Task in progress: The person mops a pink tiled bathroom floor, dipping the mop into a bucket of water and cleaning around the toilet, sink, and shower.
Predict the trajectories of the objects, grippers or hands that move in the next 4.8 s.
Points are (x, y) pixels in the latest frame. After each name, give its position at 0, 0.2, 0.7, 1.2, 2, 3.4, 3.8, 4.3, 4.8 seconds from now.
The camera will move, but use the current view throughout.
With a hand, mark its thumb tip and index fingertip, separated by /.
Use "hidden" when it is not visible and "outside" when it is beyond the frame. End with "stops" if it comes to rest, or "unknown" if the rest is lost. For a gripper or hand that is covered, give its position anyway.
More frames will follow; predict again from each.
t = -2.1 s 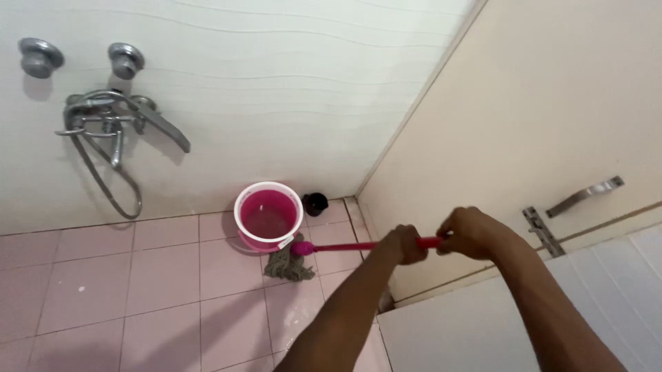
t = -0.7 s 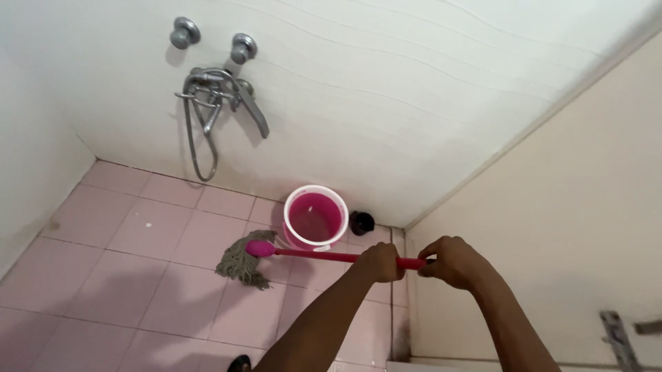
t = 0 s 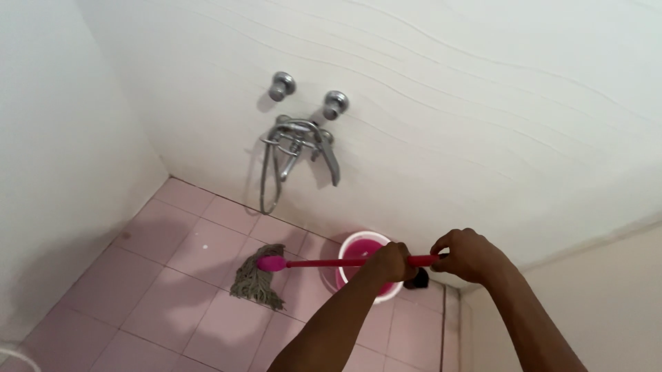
string mop with red handle and pink socket: (323, 263) (307, 241) (260, 190) (181, 170) (2, 179) outside outside outside outside
left hand: (413, 273)/(406, 265) (390, 242)/(382, 236) (328, 173)/(319, 174) (250, 145)/(244, 150) (71, 137)/(70, 148) outside outside outside outside
right hand: (435, 268)/(437, 258) (407, 232)/(409, 223) (339, 159)/(337, 152) (250, 125)/(248, 119) (51, 107)/(46, 105) outside outside outside outside

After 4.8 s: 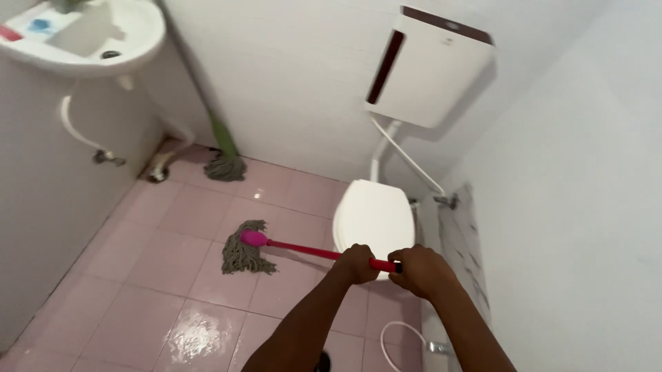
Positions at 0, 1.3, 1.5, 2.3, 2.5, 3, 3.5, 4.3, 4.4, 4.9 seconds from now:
string mop with red handle and pink socket: (305, 250) (144, 178) (117, 173) (13, 152) outside outside outside outside outside outside
left hand: (371, 270)/(364, 275) (217, 147)/(213, 156) (187, 137)/(182, 145) (64, 91)/(65, 103) (47, 103)/(47, 112) outside outside outside outside outside
right hand: (394, 279)/(393, 264) (213, 125)/(209, 120) (180, 113)/(174, 109) (41, 64)/(34, 61) (18, 70)/(11, 69) outside outside outside outside outside

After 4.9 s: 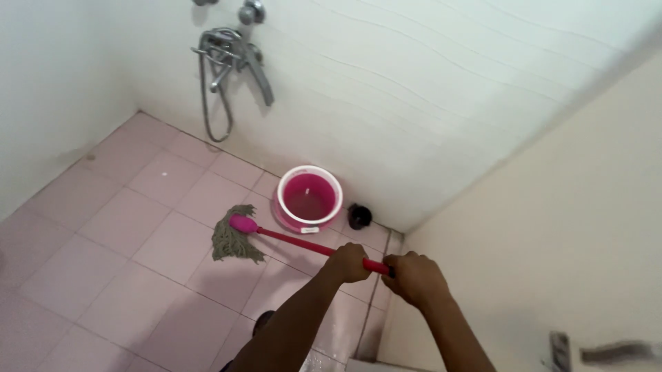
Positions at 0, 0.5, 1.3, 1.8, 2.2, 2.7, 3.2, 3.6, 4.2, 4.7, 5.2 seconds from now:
string mop with red handle and pink socket: (298, 242) (268, 181) (158, 125) (92, 137) outside outside outside outside outside outside outside
left hand: (368, 269)/(360, 273) (343, 192)/(337, 193) (229, 111)/(227, 117) (156, 102)/(156, 111) (22, 83)/(23, 92) outside outside outside outside outside outside
right hand: (386, 278)/(387, 269) (356, 180)/(358, 173) (230, 81)/(230, 79) (147, 70)/(139, 69) outside outside outside outside outside outside outside

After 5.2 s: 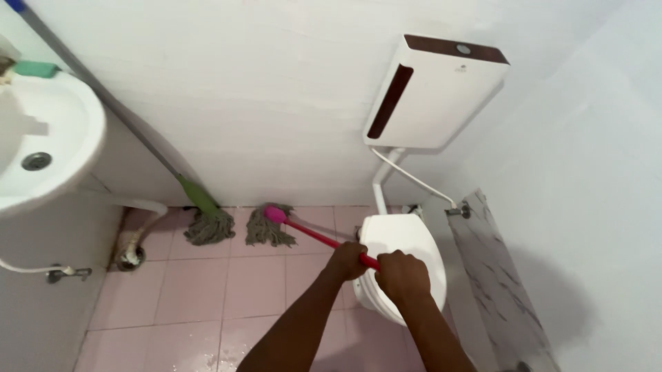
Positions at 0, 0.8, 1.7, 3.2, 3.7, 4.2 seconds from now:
string mop with red handle and pink socket: (313, 235) (340, 298) outside outside outside outside
left hand: (369, 264)/(361, 263) (396, 342)/(388, 328) outside outside outside outside
right hand: (383, 274)/(388, 273) outside outside outside unknown

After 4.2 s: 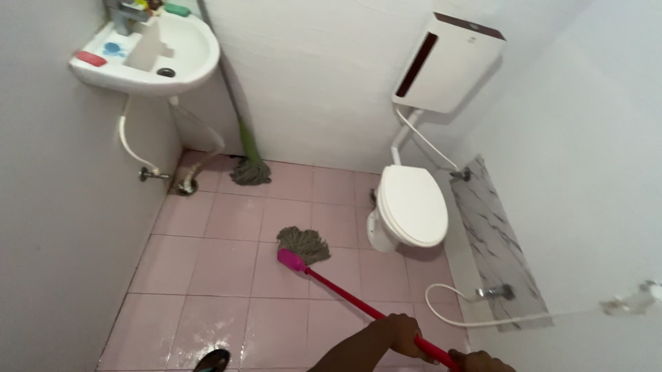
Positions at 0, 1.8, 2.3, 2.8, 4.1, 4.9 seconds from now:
string mop with red handle and pink socket: (341, 292) (365, 305) (360, 304) (312, 254) (316, 232) (401, 342)
left hand: (434, 368)/(415, 355) outside outside (377, 319)/(370, 312) (375, 286)/(376, 284) outside

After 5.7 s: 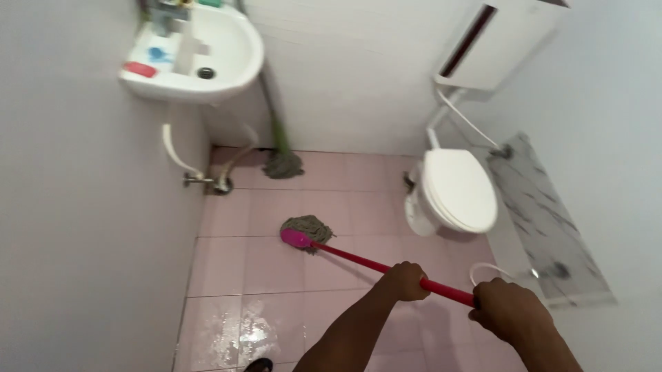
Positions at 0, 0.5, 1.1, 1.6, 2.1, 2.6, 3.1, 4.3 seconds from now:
string mop with red handle and pink socket: (354, 258) (300, 216) (389, 252) outside outside (445, 286) (374, 214) (329, 169)
left hand: (426, 294)/(426, 289) (365, 238)/(354, 230) (464, 314)/(462, 303) outside outside (504, 345)/(500, 339) (434, 247)/(431, 245) (372, 162)/(365, 163)
right hand: (473, 319)/(483, 312) (378, 251)/(392, 242) (493, 335)/(511, 353) outside outside outside (468, 248)/(482, 240) (405, 148)/(405, 135)

